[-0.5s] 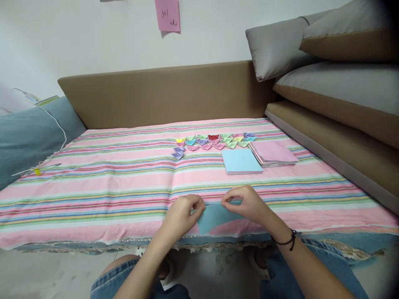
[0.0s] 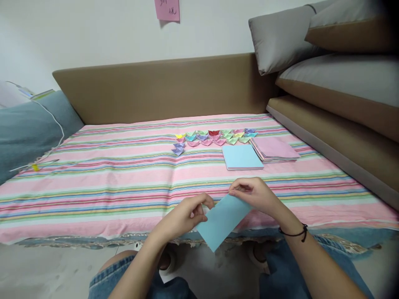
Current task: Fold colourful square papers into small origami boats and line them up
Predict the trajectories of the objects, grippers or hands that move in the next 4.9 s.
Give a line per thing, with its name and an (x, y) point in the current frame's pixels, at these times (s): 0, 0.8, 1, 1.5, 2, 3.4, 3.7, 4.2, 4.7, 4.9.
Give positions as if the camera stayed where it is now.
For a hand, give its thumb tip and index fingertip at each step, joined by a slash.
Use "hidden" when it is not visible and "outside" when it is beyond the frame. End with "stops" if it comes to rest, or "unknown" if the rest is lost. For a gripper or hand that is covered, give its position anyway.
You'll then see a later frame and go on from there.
light blue origami paper: (223, 220) (225, 191) (219, 191) (212, 181) (208, 193) (218, 206) stops
left hand: (206, 217)/(216, 210) (204, 198)/(210, 186) (205, 197)/(209, 194) (206, 194)/(204, 196) (196, 186)/(197, 185) (219, 236)/(213, 188) (214, 228)/(208, 187) (212, 202)/(214, 189) (214, 229)/(212, 189) (210, 229)/(211, 189)
right hand: (230, 189)/(230, 194) (227, 193)/(222, 189) (225, 198)/(220, 191) (222, 192)/(222, 193) (220, 197)/(221, 201) (220, 207)/(217, 187) stops

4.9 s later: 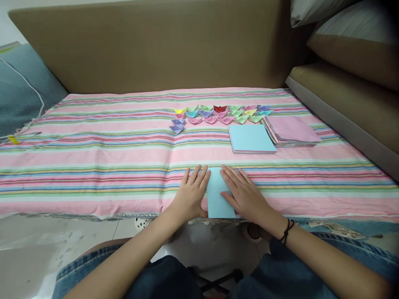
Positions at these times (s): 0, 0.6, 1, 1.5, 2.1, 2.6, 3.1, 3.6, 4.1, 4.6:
light blue origami paper: (218, 193) (220, 189) (219, 182) (218, 182) stops
left hand: (208, 213)/(212, 173) (209, 205)/(217, 199) (209, 195)/(211, 195) (209, 190)/(203, 178) (219, 196)/(221, 183) (226, 206)/(222, 182) (230, 206)/(222, 180) stops
right hand: (222, 192)/(219, 172) (234, 184)/(224, 174) (230, 201)/(228, 196) (227, 185)/(229, 193) (226, 181)/(228, 189) (228, 179)/(229, 188) (227, 177)/(227, 188) (226, 177)/(228, 188) (226, 177)/(228, 188) (228, 180)/(221, 175)

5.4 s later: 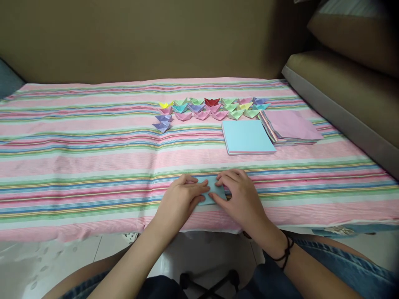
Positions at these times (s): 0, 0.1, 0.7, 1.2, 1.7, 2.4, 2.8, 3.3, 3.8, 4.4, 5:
light blue origami paper: (211, 189) (211, 189) (212, 190) (211, 191) (208, 191) (217, 211) (219, 215) (221, 216) (218, 214) (207, 210) (212, 219)
left hand: (203, 196)/(214, 186) (202, 199)/(214, 186) (201, 204)/(213, 189) (197, 203)/(212, 186) (205, 217)/(214, 190) (214, 197)/(207, 203) (213, 196)/(210, 201) (214, 199)/(212, 199) (210, 197)/(209, 201) (195, 191)/(194, 197) (210, 199)/(211, 202)
right hand: (213, 191)/(217, 189) (212, 194)/(217, 188) (210, 199)/(217, 189) (220, 198)/(216, 186) (217, 205)/(213, 205) (214, 197)/(214, 196) (213, 195)/(212, 198) (215, 194)/(213, 198) (222, 191)/(220, 197) (240, 178)/(235, 178) (218, 198)/(218, 207)

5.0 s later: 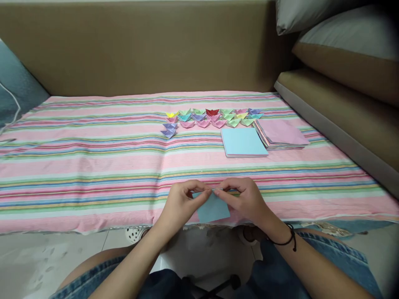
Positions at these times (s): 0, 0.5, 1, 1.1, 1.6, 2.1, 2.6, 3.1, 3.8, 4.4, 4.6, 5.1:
light blue origami paper: (213, 207) (218, 201) (223, 210) (221, 209) (213, 198) (212, 204) (216, 202) (219, 209) (212, 189) (217, 190) (219, 190) (216, 183)
left hand: (210, 190)/(211, 193) (204, 188)/(205, 192) (211, 193)/(213, 198) (207, 190)/(209, 196) (201, 183)/(200, 187) (206, 187)/(206, 191) (204, 187)/(205, 193) (209, 194)/(206, 200) (196, 180)/(193, 188) (207, 193)/(205, 177) (206, 191)/(205, 180) (198, 177)/(200, 181)
right hand: (217, 190)/(217, 197) (222, 186)/(221, 191) (218, 194)/(215, 199) (221, 191)/(218, 197) (227, 185)/(227, 190) (225, 189)/(224, 194) (227, 187)/(226, 192) (216, 197)/(212, 202) (219, 186)/(217, 172) (220, 184)/(215, 176) (222, 180)/(215, 174) (219, 187)/(211, 173)

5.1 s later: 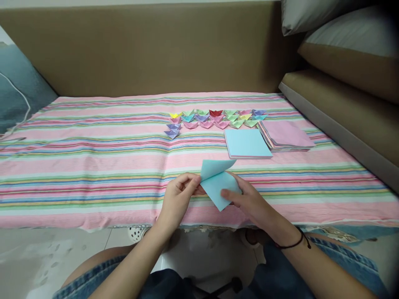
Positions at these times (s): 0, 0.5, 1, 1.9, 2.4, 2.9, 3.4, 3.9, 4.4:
light blue origami paper: (219, 184) (211, 179) (212, 194) (210, 195) (208, 193) (206, 188) (205, 187) (204, 184) (204, 184)
left hand: (202, 177)/(203, 181) (205, 179)/(200, 175) (202, 182)/(189, 166) (206, 201)/(214, 190) (214, 211)/(216, 202) (209, 206)/(214, 199) (205, 198)/(206, 191) (205, 197)/(213, 190) (211, 196)/(215, 185)
right hand: (223, 188)/(214, 174) (216, 194)/(213, 180) (220, 191)/(217, 188) (230, 192)/(222, 182) (231, 213)/(222, 199) (229, 202)/(224, 201) (226, 193)/(230, 198) (223, 188)/(231, 196) (222, 188)/(231, 195)

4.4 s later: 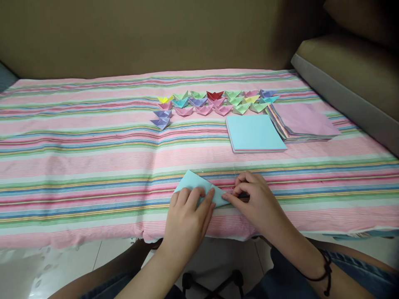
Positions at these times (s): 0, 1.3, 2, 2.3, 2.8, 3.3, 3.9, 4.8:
left hand: (211, 204)/(216, 190) (211, 203)/(215, 190) (212, 202)/(216, 187) (212, 201)/(216, 187) (211, 202)/(215, 187) (211, 201)/(215, 186) (206, 204)/(215, 189) (203, 211)/(206, 210)
right hand: (223, 192)/(236, 201) (225, 191)/(238, 195) (225, 191)/(236, 190) (223, 195)/(234, 190) (230, 196)/(237, 188) (239, 186)/(239, 182) (220, 198)/(215, 193) (221, 205)/(215, 209)

